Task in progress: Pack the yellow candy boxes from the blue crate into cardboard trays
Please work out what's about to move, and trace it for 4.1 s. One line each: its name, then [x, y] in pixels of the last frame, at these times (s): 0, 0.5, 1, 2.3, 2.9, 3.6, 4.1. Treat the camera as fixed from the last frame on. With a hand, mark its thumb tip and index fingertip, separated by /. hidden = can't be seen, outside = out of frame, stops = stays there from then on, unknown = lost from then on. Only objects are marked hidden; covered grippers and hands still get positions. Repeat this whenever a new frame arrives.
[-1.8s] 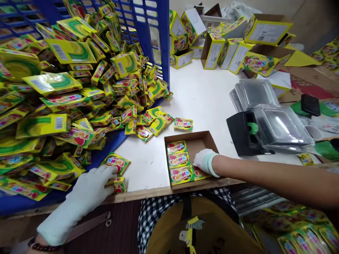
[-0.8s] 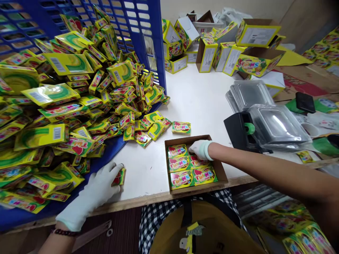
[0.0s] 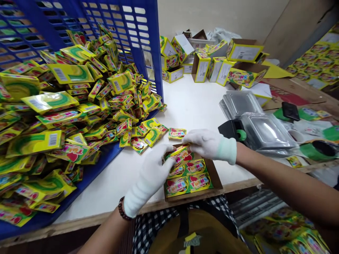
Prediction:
yellow candy box: [179, 155] [191, 140] [190, 154] stops
bunch of yellow candy boxes: [177, 133] [177, 133] [177, 133] [177, 133] [176, 134] [178, 130] [177, 126]
left hand: [173, 157]/[176, 150] [185, 155]/[184, 150] [189, 186]/[184, 165] [157, 131]/[160, 133] [156, 119]/[157, 119] [172, 121]/[170, 117] [164, 119]/[168, 118]
right hand: [188, 148]/[183, 146] [194, 146]/[188, 139] [192, 152]/[190, 151] [179, 132]/[177, 128] [180, 138]/[177, 129] [177, 140]/[174, 121] [178, 133]/[176, 116]

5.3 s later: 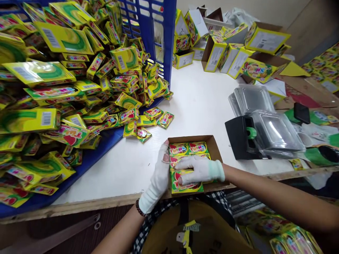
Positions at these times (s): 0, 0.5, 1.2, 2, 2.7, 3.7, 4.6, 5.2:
bunch of yellow candy boxes: [143, 135] [146, 136] [154, 142] [155, 131] [152, 140] [155, 137] [166, 125] [183, 161]
left hand: [164, 154]/[166, 141] [150, 137]/[147, 132] [152, 143]/[150, 141] [160, 130]/[154, 122] [129, 124]/[134, 116] unknown
right hand: [175, 183]/[176, 178] [174, 178]/[175, 174] [169, 125]/[161, 118] [160, 126]/[164, 121] [155, 125]/[152, 116] [152, 136]/[152, 131] [168, 132]/[162, 117] [175, 157]/[178, 162]

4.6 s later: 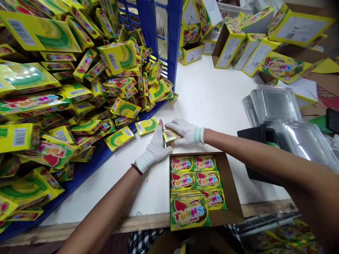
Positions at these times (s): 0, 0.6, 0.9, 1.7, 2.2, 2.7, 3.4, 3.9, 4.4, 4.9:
bunch of yellow candy boxes: [171, 135] [189, 187] [184, 183] [187, 187] stops
bunch of yellow candy boxes: [147, 126] [147, 126] [147, 126] [165, 138] [168, 143] [171, 144] [174, 148] [167, 146] [179, 143] [180, 139]
yellow candy box: hidden hidden hidden hidden hidden hidden [102, 231] [106, 218] stops
left hand: [174, 146]/[163, 122] [175, 186]/[170, 166] [162, 172]/[162, 156] [136, 145]/[138, 140] [147, 134]/[151, 128] [143, 130]/[147, 123] [114, 201]/[111, 188] [151, 155]/[151, 144] [176, 143]/[174, 137] [174, 138]/[168, 124]
right hand: [172, 143]/[166, 125] [179, 183]/[183, 185] [172, 185]/[178, 181] [167, 141]/[165, 140] [167, 134]/[163, 129] [171, 123]/[170, 122] [176, 140]/[178, 135] [163, 139]/[162, 132] [180, 150]/[180, 139] [185, 153]/[178, 126]

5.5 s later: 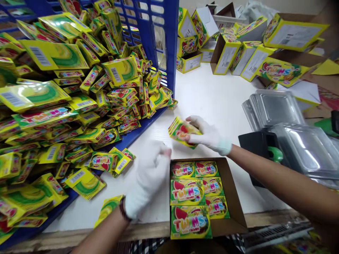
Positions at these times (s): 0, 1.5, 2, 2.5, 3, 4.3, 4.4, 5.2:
bunch of yellow candy boxes: [184, 132] hidden [185, 164] stops
yellow candy box: [109, 210] [109, 210] [109, 210] [114, 216] [220, 208] [214, 207] [214, 207] [219, 211]
yellow candy box: hidden hidden hidden hidden hidden [189, 178] [197, 178] hidden

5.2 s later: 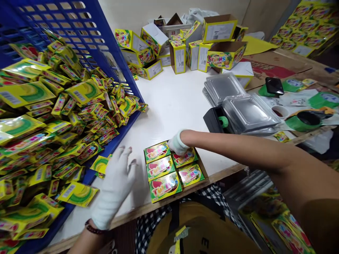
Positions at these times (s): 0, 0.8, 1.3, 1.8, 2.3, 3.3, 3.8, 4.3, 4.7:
yellow candy box: [101, 165] [135, 148] [178, 146] [175, 150] [174, 151] hidden hidden [181, 149] [181, 149]
yellow candy box: [88, 172] [88, 172] [88, 172] [88, 172] [88, 172] [113, 162] [123, 156] [151, 141] [165, 134]
yellow candy box: [78, 194] [78, 194] [78, 194] [78, 194] [78, 194] [78, 194] [78, 194] [75, 196] [118, 154]
left hand: [134, 162]/[133, 150] [137, 159]/[137, 146] [168, 159]/[162, 142] [168, 163]/[161, 148] [156, 173]/[154, 153] [121, 164]/[113, 158] [113, 163]/[127, 153] [91, 190]/[73, 191] [110, 158]/[118, 154]

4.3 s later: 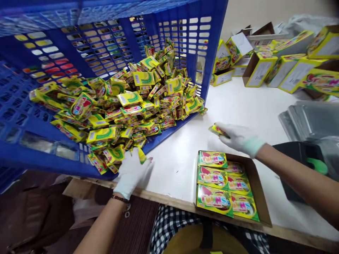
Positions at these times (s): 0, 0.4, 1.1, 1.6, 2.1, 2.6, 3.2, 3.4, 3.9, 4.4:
yellow candy box: [207, 142] [220, 141] [220, 141] [221, 143] [222, 146] [218, 137] [215, 134] [233, 130] [247, 201] [238, 200]
yellow candy box: [140, 155] [176, 139] [221, 137] [221, 136] [220, 135] [219, 134] [216, 132] [233, 128] hidden hidden
yellow candy box: hidden hidden hidden [208, 122] [222, 139] [220, 130] [217, 130] [236, 128] [249, 199] [239, 199]
left hand: [151, 157]/[141, 150] [177, 141]/[179, 140] [174, 127]/[170, 124] [213, 131]/[206, 116] [224, 141]/[221, 136] [215, 141]/[215, 128] [214, 138]/[213, 120] [222, 153]/[226, 138] [224, 207]/[231, 196] [227, 203]/[237, 184]

